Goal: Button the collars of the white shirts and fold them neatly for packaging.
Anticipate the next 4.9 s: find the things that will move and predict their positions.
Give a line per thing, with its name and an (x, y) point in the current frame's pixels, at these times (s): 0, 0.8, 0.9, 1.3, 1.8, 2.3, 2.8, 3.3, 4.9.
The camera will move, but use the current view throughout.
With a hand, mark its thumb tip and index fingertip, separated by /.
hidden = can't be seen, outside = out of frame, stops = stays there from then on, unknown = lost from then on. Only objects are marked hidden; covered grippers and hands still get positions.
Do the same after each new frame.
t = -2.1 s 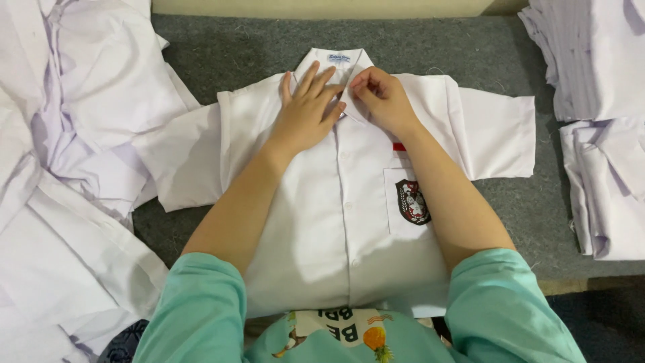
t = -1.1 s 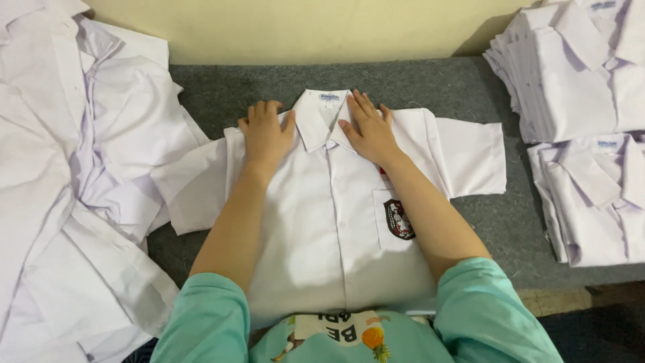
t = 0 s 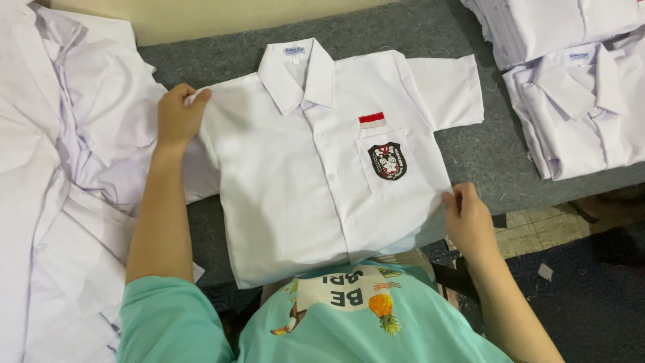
white short-sleeved school shirt: (328, 173) (271, 200) (270, 197) (277, 187) (323, 107) (310, 92) (309, 87) (314, 77) (329, 80)
left hand: (206, 92)/(199, 99) (286, 105)/(273, 74) (313, 95)/(299, 63) (293, 46)/(281, 34) unknown
right hand: (444, 196)/(451, 198) (408, 255)/(405, 238) (410, 246)/(403, 236) (444, 224)/(436, 233) outside (436, 76)/(451, 64) (455, 138)/(452, 141) (483, 123)/(487, 132) (425, 175)/(411, 143)

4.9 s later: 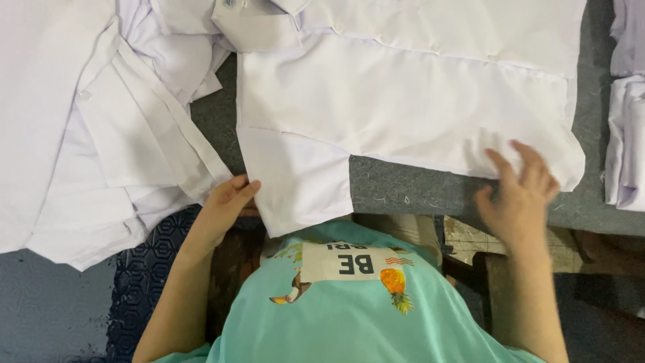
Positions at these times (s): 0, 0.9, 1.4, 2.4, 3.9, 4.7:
white short-sleeved school shirt: (403, 50) (353, 187) (362, 57) (368, 64) outside outside
right hand: (483, 194)/(484, 156) (628, 232)/(612, 225) outside outside/(556, 9) (610, 28)/(613, 38) (575, 99)/(577, 101)

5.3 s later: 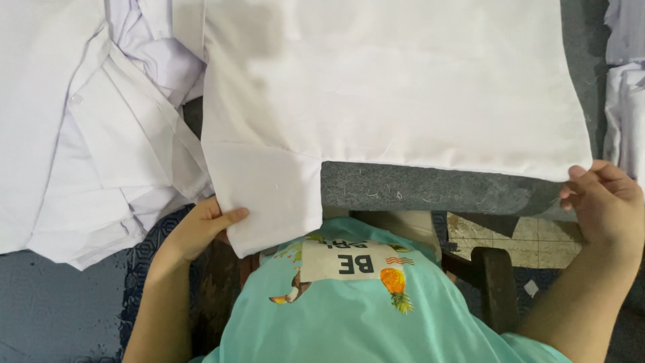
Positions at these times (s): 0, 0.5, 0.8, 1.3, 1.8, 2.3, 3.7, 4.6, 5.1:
white short-sleeved school shirt: (383, 45) (392, 12) (424, 14) (443, 28) (441, 28) (442, 31) (429, 36) (432, 20) (427, 20)
left hand: (245, 212)/(255, 206) (248, 189)/(245, 167) (265, 194)/(262, 173) (270, 207)/(273, 179) (257, 190)/(269, 175) (250, 188)/(265, 174) (247, 193)/(257, 173) (203, 173)/(213, 184) (201, 180)/(207, 191)
right hand: (567, 170)/(572, 171) (479, 148)/(478, 139) (293, 193)/(283, 176) (316, 179)/(314, 178) (372, 181)/(370, 182) (377, 190)/(375, 192) (221, 197)/(222, 193) (290, 111)/(287, 104) (270, 125)/(270, 122)

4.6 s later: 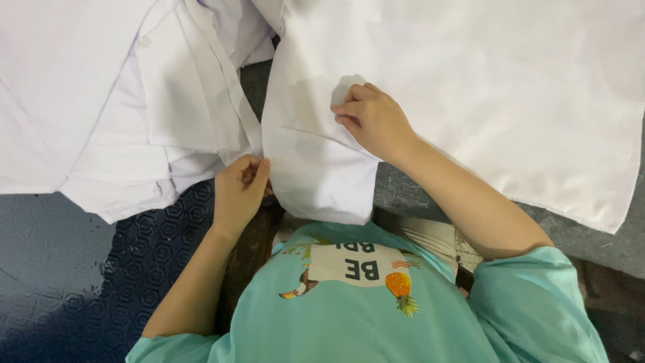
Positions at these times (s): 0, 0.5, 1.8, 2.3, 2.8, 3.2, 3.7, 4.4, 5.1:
white short-sleeved school shirt: (459, 61) (453, 60) (452, 65) (449, 70) (447, 71) (445, 73) (447, 72) (454, 70) (452, 69)
left hand: (265, 161)/(270, 173) (261, 167)/(263, 179) (268, 170)/(256, 169) (289, 174)/(275, 140) (293, 177)/(275, 142) (288, 175)/(275, 142) stops
right hand: (342, 119)/(339, 114) (325, 127)/(325, 125) (286, 107)/(277, 103) (285, 84)/(284, 88) (286, 97)/(290, 95) (249, 82)/(240, 90) (274, 124)/(274, 116) (245, 64)/(247, 66) (301, 85)/(299, 93)

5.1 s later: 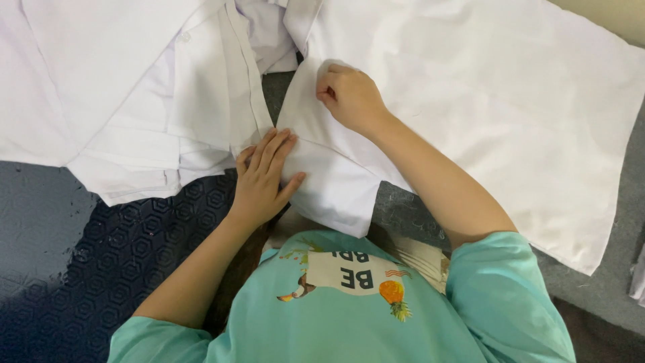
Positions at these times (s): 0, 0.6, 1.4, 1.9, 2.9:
right hand: (325, 92)/(322, 99) (312, 70)/(339, 84) (417, 100)/(413, 100) (418, 114)/(421, 113) (402, 147)/(401, 146)

